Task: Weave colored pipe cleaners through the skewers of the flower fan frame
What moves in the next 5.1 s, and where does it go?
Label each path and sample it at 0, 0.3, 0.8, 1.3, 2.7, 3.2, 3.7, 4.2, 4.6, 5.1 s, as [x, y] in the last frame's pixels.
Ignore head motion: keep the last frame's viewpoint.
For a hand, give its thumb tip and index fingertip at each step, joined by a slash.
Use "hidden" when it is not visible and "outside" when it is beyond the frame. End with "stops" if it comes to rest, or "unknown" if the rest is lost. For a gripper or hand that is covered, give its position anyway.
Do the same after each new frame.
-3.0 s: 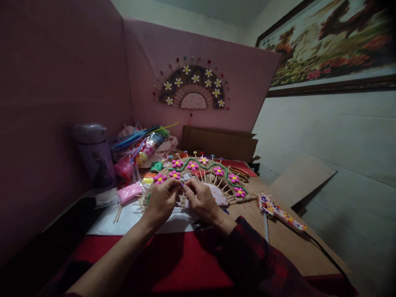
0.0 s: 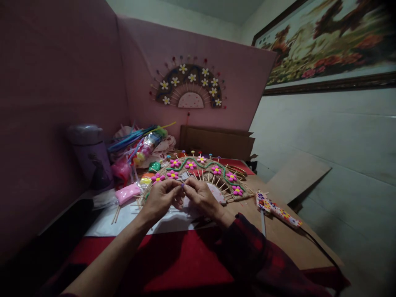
floral-patterned hot glue gun: [273, 210] [273, 210] [273, 210] [273, 210] hidden [206, 185] [208, 189] stops
left hand: [187, 187]/[185, 190] [185, 186]/[184, 190] [184, 188]/[184, 193] [183, 182]/[181, 186] [189, 192]/[187, 187] [179, 184]/[178, 181] [181, 183]/[179, 183] stops

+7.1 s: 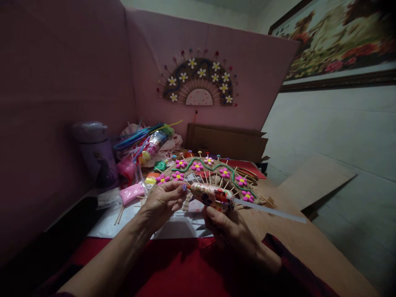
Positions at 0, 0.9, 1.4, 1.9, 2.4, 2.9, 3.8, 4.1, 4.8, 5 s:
floral-patterned hot glue gun: [217, 197] [210, 204] [212, 203] [221, 195] [297, 197] [283, 210] [290, 218] stops
small purple craft ornament: [184, 187] [184, 186] [182, 187] [189, 193] [188, 190] [185, 186] [152, 163] [150, 166] [154, 168] [154, 167]
left hand: [186, 187]/[186, 188] [185, 187]/[184, 188] [185, 187]/[183, 188] [190, 191]/[188, 194] [190, 191]/[188, 192] [186, 188]/[184, 188] [154, 163]/[151, 164] [153, 165]/[150, 166] [157, 168]/[153, 168] [157, 169]/[153, 167]
right hand: [209, 208]/[202, 216] [202, 218]/[195, 208] [204, 218]/[197, 211] [213, 206]/[205, 200] [289, 205]/[287, 204] [288, 221]/[283, 205] [181, 190]/[183, 188] [183, 187]/[182, 189] stops

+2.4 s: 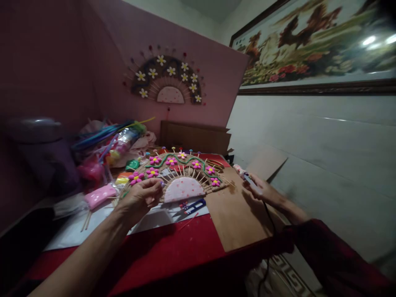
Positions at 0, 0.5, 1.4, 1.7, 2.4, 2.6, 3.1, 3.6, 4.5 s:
floral-patterned hot glue gun: [246, 177] [240, 190] [244, 194] stops
small purple craft ornament: [162, 184] [159, 181] [123, 163] [121, 166] [125, 168] stops
left hand: [164, 184]/[162, 186] [161, 182]/[158, 183] [126, 162]/[122, 164] [125, 165]/[121, 166] [129, 168]/[125, 168] [129, 169]/[125, 167] stops
right hand: [242, 184]/[242, 184] [244, 197]/[241, 186] [157, 186]/[158, 184] [158, 183]/[157, 185] stops

